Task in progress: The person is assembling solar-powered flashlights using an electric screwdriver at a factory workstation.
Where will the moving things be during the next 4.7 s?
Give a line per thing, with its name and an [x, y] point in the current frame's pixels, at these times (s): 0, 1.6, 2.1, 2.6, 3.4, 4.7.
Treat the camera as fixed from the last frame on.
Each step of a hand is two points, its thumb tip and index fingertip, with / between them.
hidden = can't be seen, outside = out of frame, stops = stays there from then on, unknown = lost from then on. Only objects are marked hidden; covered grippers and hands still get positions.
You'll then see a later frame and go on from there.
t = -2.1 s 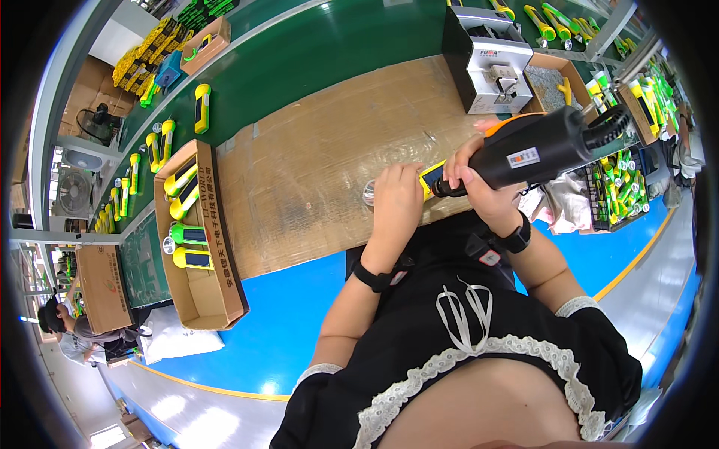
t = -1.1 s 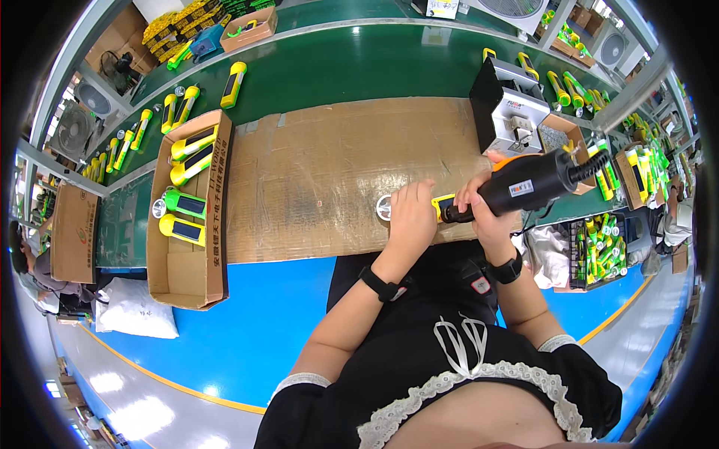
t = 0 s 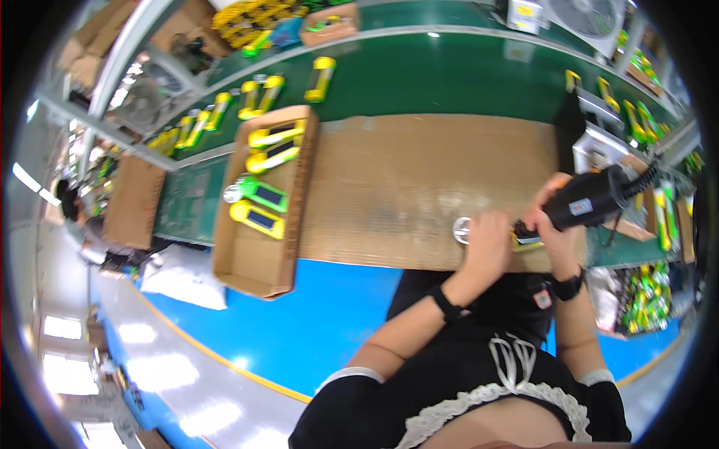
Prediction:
black electric screwdriver: [582, 202] [651, 233] hidden hidden [630, 253] [666, 163]
yellow solar flashlight: [512, 236] [541, 84] stops
yellow solar flashlight: [320, 79] [320, 79] [293, 78] [301, 78] [451, 177] [510, 228]
yellow solar flashlight: [268, 95] [268, 95] [268, 95] [284, 77] [428, 144] [435, 167]
left hand: [506, 234]/[507, 216] [423, 60]/[407, 52] [303, 94]/[278, 92] [310, 92]/[291, 86] [459, 189]/[438, 174] [510, 252]/[528, 226]
right hand: [532, 211]/[547, 183] [625, 239]/[630, 225] [631, 252]/[640, 243] [622, 246]/[621, 244] [608, 243]/[626, 228] [642, 155]/[656, 139]

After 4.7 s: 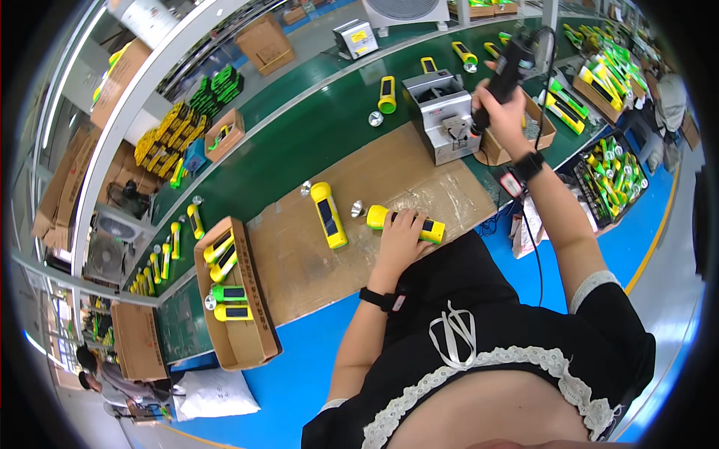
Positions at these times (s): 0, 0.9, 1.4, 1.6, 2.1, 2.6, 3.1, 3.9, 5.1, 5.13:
black electric screwdriver: [506, 76] [502, 147] [493, 164] [497, 163] [487, 168] [508, 104] [478, 79] [473, 136] [454, 150] [453, 149]
left hand: [428, 240]/[427, 213] [445, 222]/[429, 199] stops
right hand: [477, 91]/[486, 66] [466, 164]/[470, 123] [462, 179]/[466, 143] [464, 177]/[470, 142] [456, 186]/[462, 161] [475, 113]/[487, 77] [458, 91]/[462, 65] [445, 161]/[450, 121] [433, 179]/[434, 151] [434, 178]/[434, 151]

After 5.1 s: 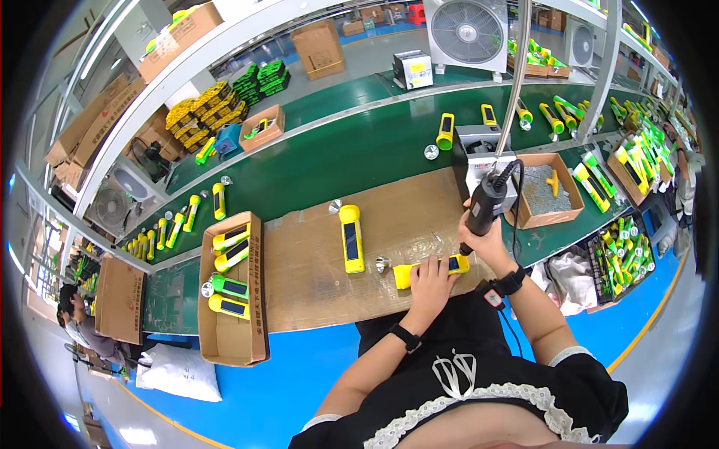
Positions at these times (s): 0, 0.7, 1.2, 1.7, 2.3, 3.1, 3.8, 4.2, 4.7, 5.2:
black electric screwdriver: [485, 205] [527, 139] [525, 184] [470, 239] [476, 238] [448, 230] [526, 136] [507, 133] [488, 206] [467, 210]
yellow solar flashlight: [431, 271] [435, 269] [435, 268] [415, 273] [416, 274] [422, 272] [434, 266] [444, 265] [444, 265] [438, 267]
left hand: [456, 274]/[446, 255] [465, 272]/[459, 254] [431, 287]/[422, 259] [429, 283]/[420, 264] [431, 284]/[421, 264] [432, 279]/[421, 257] [411, 290]/[407, 264] [409, 290]/[412, 264] [414, 286]/[424, 258] [417, 288]/[421, 258]
right hand: [461, 229]/[466, 203] [502, 147]/[514, 138] [488, 199]/[498, 169] [429, 256]/[442, 223] [437, 252]/[451, 220] [418, 256]/[426, 228] [498, 143]/[511, 139] [489, 151]/[495, 135] [450, 231]/[458, 192] [433, 237]/[439, 199]

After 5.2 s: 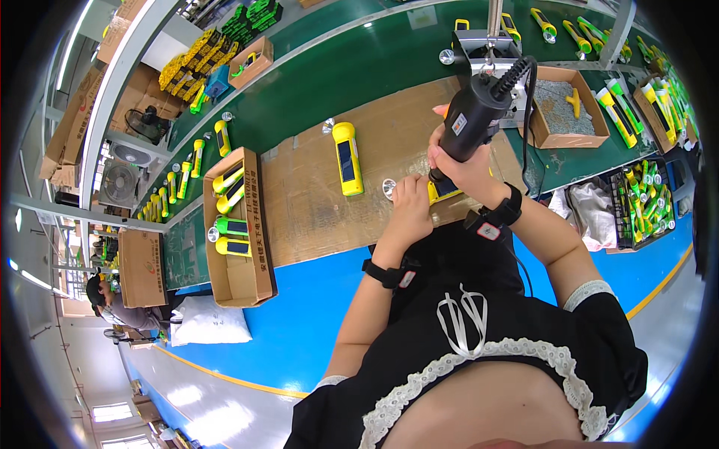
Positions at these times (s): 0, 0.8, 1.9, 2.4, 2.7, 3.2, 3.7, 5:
black electric screwdriver: [470, 121] [433, 120] [579, 178] [572, 184] [578, 131] [544, 59] [524, 42] [516, 162]
yellow solar flashlight: [439, 187] [441, 184] [417, 159] [418, 38] stops
yellow solar flashlight: [347, 158] [347, 158] [347, 158] [347, 158] [348, 165] [408, 202] [427, 188] [427, 188]
left hand: [423, 209]/[425, 176] [433, 203]/[425, 170] [422, 199]/[401, 186] [432, 134]/[411, 124] [367, 194]/[357, 170] [422, 227]/[415, 199] [455, 198]/[438, 178] [458, 197]/[442, 176]
right hand: [430, 152]/[435, 108] [409, 156]/[412, 133] [533, 187]/[550, 150] [531, 187]/[551, 157] [536, 124]/[559, 100] [514, 66]/[529, 59] [502, 63]/[512, 45] [470, 172]/[484, 140]

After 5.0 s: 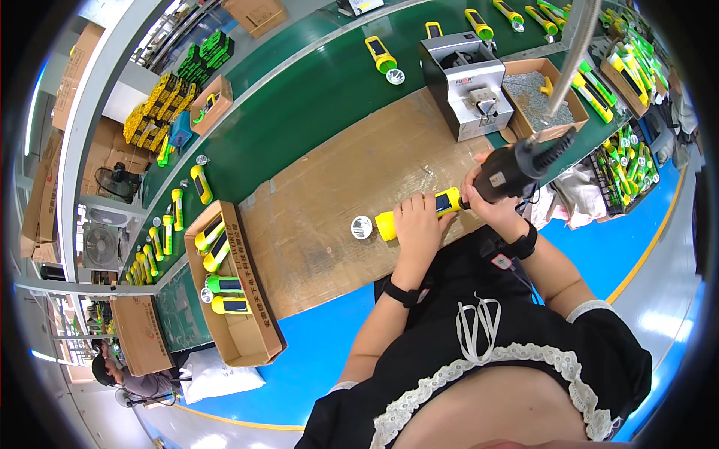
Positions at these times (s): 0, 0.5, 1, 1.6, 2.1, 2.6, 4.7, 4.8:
black electric screwdriver: [509, 172] [550, 141] [517, 48] [517, 139] [490, 132] [484, 127] [456, 175] [453, 177]
left hand: [451, 214]/[431, 197] [449, 213]/[429, 196] [460, 210]/[450, 189] [461, 209]/[450, 190] [462, 208]/[450, 188] [464, 206]/[452, 186] [431, 219]/[415, 204] [430, 219]/[414, 204]
right hand: [463, 191]/[472, 155] [499, 165]/[512, 115] [487, 64]/[495, 37] [469, 160]/[478, 115] [457, 161]/[456, 124] [454, 155]/[452, 122] [416, 203]/[419, 168] [413, 206]/[415, 169]

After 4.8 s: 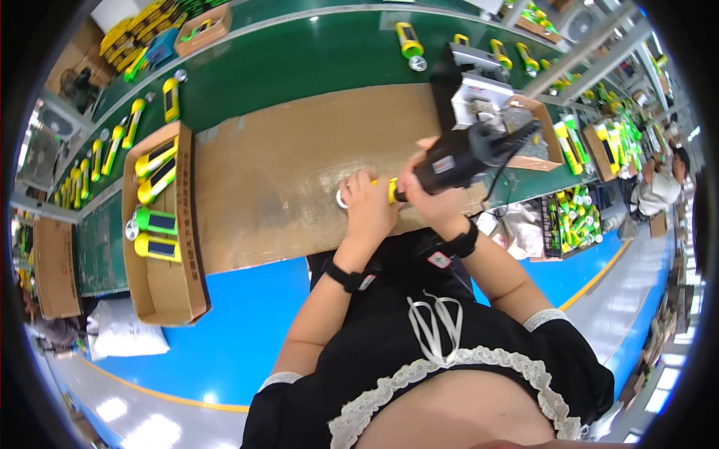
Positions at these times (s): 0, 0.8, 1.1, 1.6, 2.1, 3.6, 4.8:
black electric screwdriver: [452, 162] [545, 89] [531, 74] [502, 148] [467, 139] [538, 191] hidden
yellow solar flashlight: [395, 191] [413, 189] [414, 188] [403, 194] [402, 194] [374, 55] [374, 55]
yellow solar flashlight: [171, 99] [171, 99] [171, 99] [171, 99] [171, 99] [171, 99] [144, 89]
yellow solar flashlight: [133, 122] [133, 122] [133, 122] [133, 122] [133, 122] [133, 122] [133, 94]
left hand: [399, 203]/[390, 182] [381, 213]/[386, 181] [375, 213]/[386, 181] [375, 213]/[389, 181] [389, 212]/[391, 180] [388, 95]/[354, 71] [170, 94]/[154, 96]
right hand: [402, 178]/[418, 142] [517, 84]/[536, 70] [502, 81]/[510, 59] [445, 160]/[463, 116] [418, 154]/[432, 120] [501, 190]/[526, 164] [501, 146]/[512, 146]

